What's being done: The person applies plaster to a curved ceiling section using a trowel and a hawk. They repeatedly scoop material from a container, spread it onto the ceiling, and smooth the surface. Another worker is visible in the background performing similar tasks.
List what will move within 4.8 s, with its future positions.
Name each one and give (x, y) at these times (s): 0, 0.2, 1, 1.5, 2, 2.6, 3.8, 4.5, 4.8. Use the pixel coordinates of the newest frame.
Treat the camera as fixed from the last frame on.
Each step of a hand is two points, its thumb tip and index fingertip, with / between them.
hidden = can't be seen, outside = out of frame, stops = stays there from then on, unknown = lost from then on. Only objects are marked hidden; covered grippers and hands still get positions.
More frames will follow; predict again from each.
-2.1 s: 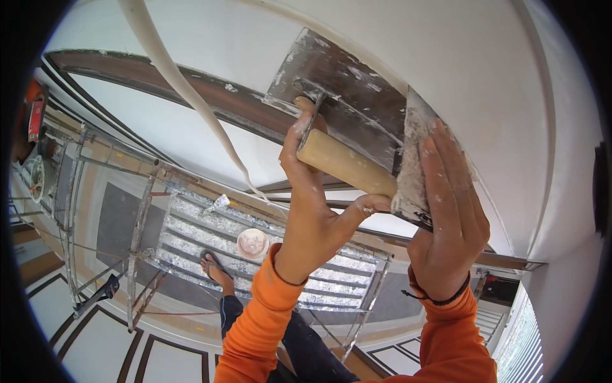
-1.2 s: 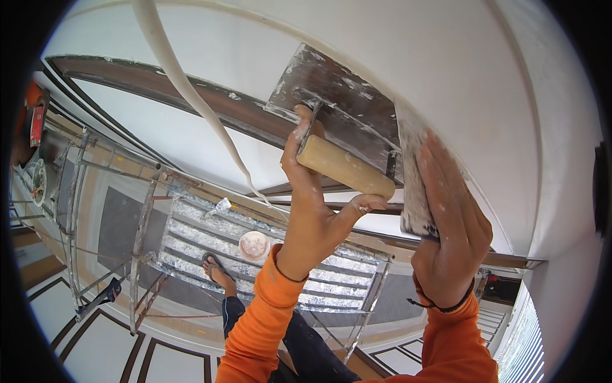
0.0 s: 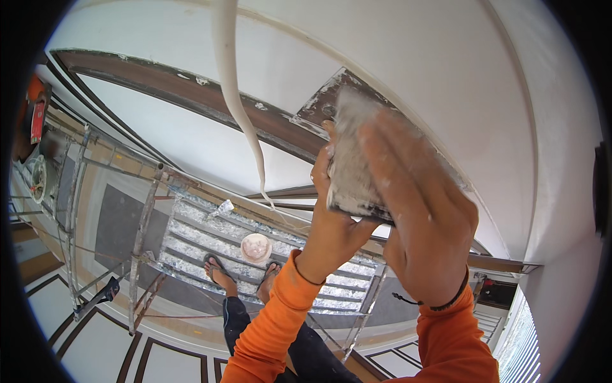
large steel trowel with wooden handle: (331, 108) (362, 122) (383, 131) (379, 139) (370, 136) (378, 142) (378, 144) (378, 141) (384, 145)
small flat plaster scraper: (373, 158) (393, 182) (392, 199) (425, 189) (419, 185) (441, 200) (453, 206) (371, 263) (339, 280)
left hand: (376, 217)/(345, 149) (380, 213)/(336, 142) (376, 198)/(325, 130) (383, 203)/(322, 134) (379, 205)/(315, 133) (381, 202)/(322, 136) (384, 206)/(317, 135) (395, 211)/(326, 133) (398, 199)/(404, 176)
right hand: (402, 195)/(365, 133) (409, 219)/(383, 162) (408, 217)/(396, 174) (438, 217)/(429, 167) (431, 210)/(425, 164) (440, 222)/(446, 184) (448, 225)/(451, 195) (372, 272)/(372, 261) (339, 286)/(340, 282)

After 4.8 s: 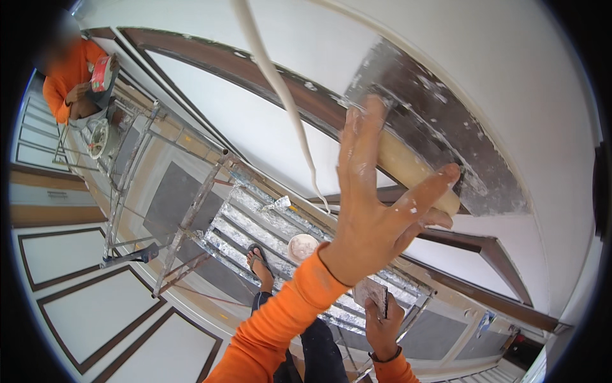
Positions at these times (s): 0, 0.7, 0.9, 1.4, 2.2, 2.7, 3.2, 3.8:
large steel trowel with wooden handle: (432, 136) (448, 151) (449, 150) (442, 147) (442, 151) (410, 185) (381, 302) (225, 266)
small flat plaster scraper: (371, 295) (355, 292) (355, 293) (365, 285) (383, 279) (385, 279) (426, 274) (348, 290)
left hand: (446, 205)/(451, 170) (429, 176)/(462, 155) (420, 163)/(484, 163) (409, 167)/(475, 157) (402, 179)/(470, 158) (376, 210)/(430, 191) (347, 312)/(379, 293) (237, 276)/(245, 260)
right hand: (369, 301)/(372, 297) (359, 302)/(362, 291) (359, 301)/(361, 290) (369, 292)/(372, 283) (384, 286)/(388, 278) (388, 286)/(390, 282) (424, 288)/(425, 282) (360, 296)/(363, 268)

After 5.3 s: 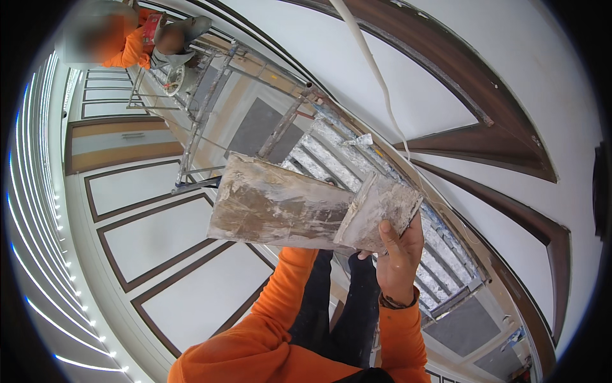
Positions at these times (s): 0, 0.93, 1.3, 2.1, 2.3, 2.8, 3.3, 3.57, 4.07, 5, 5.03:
large steel trowel with wooden handle: (285, 204) (276, 212) (298, 216) (334, 213) (340, 215) (341, 212) (322, 208) (340, 211) (303, 211) (331, 222) (331, 222)
small flat plaster scraper: (379, 214) (344, 232) (352, 213) (371, 233) (362, 237) (378, 227) (436, 206) (403, 252) (493, 235) (584, 229) (584, 229)
left hand: (299, 203)/(310, 187) (291, 196)/(291, 215) (298, 192)/(301, 209) (333, 207)/(340, 223) (330, 208)/(340, 223) (337, 202)/(351, 216) (319, 194)/(339, 204) (328, 196)/(339, 213) (321, 197)/(315, 216) (336, 209)/(333, 227) (336, 209)/(333, 227)
right hand: (388, 222)/(395, 197) (356, 228)/(349, 197) (363, 211)/(348, 180) (359, 261)/(357, 255) (362, 264)/(344, 266) (372, 250)/(359, 246) (433, 221)/(441, 198) (406, 249)/(411, 214) (497, 249)/(511, 238) unknown

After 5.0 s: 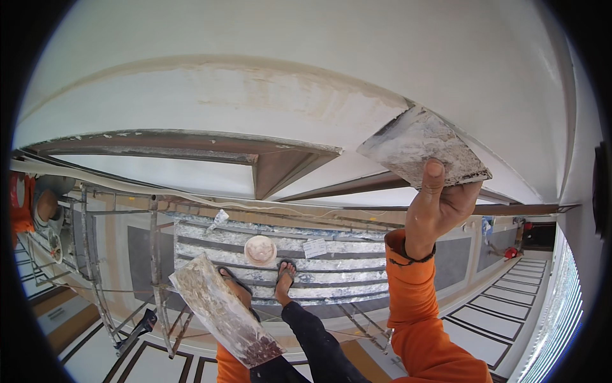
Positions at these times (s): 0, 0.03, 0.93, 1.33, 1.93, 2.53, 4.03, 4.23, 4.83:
large steel trowel with wooden handle: (222, 312) (222, 312) (221, 310) (219, 310) (217, 309) (215, 306) (206, 305) (202, 304) (188, 303)
small flat plaster scraper: (424, 149) (424, 150) (426, 152) (421, 145) (425, 148) (410, 135) (385, 112) (354, 101) (300, 131)
left hand: (216, 300)/(226, 315) (217, 300)/(226, 314) (218, 300)/(228, 314) (216, 298)/(226, 313) (214, 296)/(224, 311) (211, 293)/(221, 310) (200, 290)/(211, 308) (196, 290)/(207, 308) (182, 286)/(194, 306)
right hand: (433, 165)/(455, 150) (432, 165)/(455, 151) (437, 169)/(459, 150) (430, 161)/(456, 140) (438, 164)/(463, 146) (417, 154)/(450, 137) (393, 133)/(433, 109) (359, 122)/(407, 94) (302, 146)/(339, 126)

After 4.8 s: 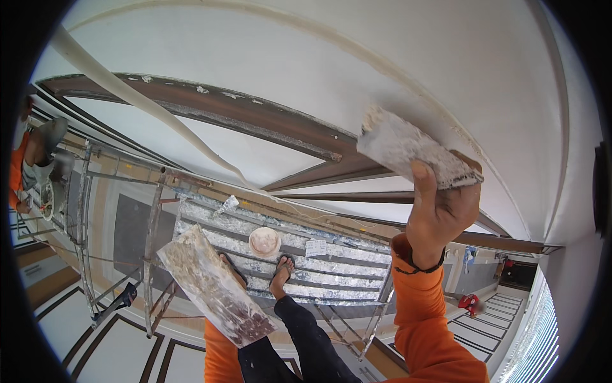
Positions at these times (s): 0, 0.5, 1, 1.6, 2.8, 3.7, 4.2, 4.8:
large steel trowel with wooden handle: (213, 287) (235, 265) (235, 262) (233, 285) (234, 293) (201, 295) (194, 294) (199, 293)
small flat plaster scraper: (413, 150) (335, 287) (317, 290) (346, 253) (440, 140) (358, 90) (418, 152) (397, 118)
left hand: (208, 269)/(219, 291) (229, 256)/(238, 280) (231, 251)/(242, 277) (231, 257)/(244, 284) (236, 286)/(243, 300) (202, 286)/(213, 297) (190, 291)/(204, 295) (196, 292)/(208, 296)
right hand: (415, 163)/(440, 155) (337, 308)/(345, 298) (328, 319)/(312, 327) (350, 277)/(341, 279) (440, 154)/(459, 144) (356, 98)/(387, 87) (428, 162)/(448, 151) (404, 130)/(426, 123)

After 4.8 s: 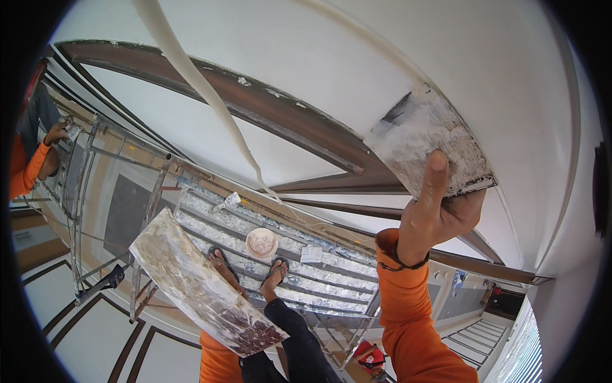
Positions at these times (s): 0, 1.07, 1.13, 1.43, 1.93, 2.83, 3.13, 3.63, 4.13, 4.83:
large steel trowel with wooden handle: (203, 287) (212, 267) (212, 270) (236, 255) (254, 290) (272, 281) (281, 269) (386, 263) (421, 178) (420, 158)
small flat plaster scraper: (430, 144) (313, 267) (319, 264) (349, 272) (335, 276) (339, 273) (365, 256) (401, 250) (413, 262) (408, 258)
left hand: (200, 285)/(210, 290) (219, 270)/(228, 282) (222, 271)/(230, 284) (246, 259)/(253, 271) (261, 266)/(264, 275) (248, 261)/(240, 274) (258, 273)/(252, 273) (366, 309)/(379, 297) (396, 251)/(426, 229) (399, 217)/(427, 202)
right hand: (437, 156)/(453, 151) (311, 302)/(293, 291) (324, 291)/(309, 281) (352, 299)/(363, 276) (343, 275)/(338, 257) (355, 276)/(346, 251) (380, 259)/(375, 236) (413, 269)/(402, 254) (424, 269)/(420, 254) (420, 265)/(417, 249)

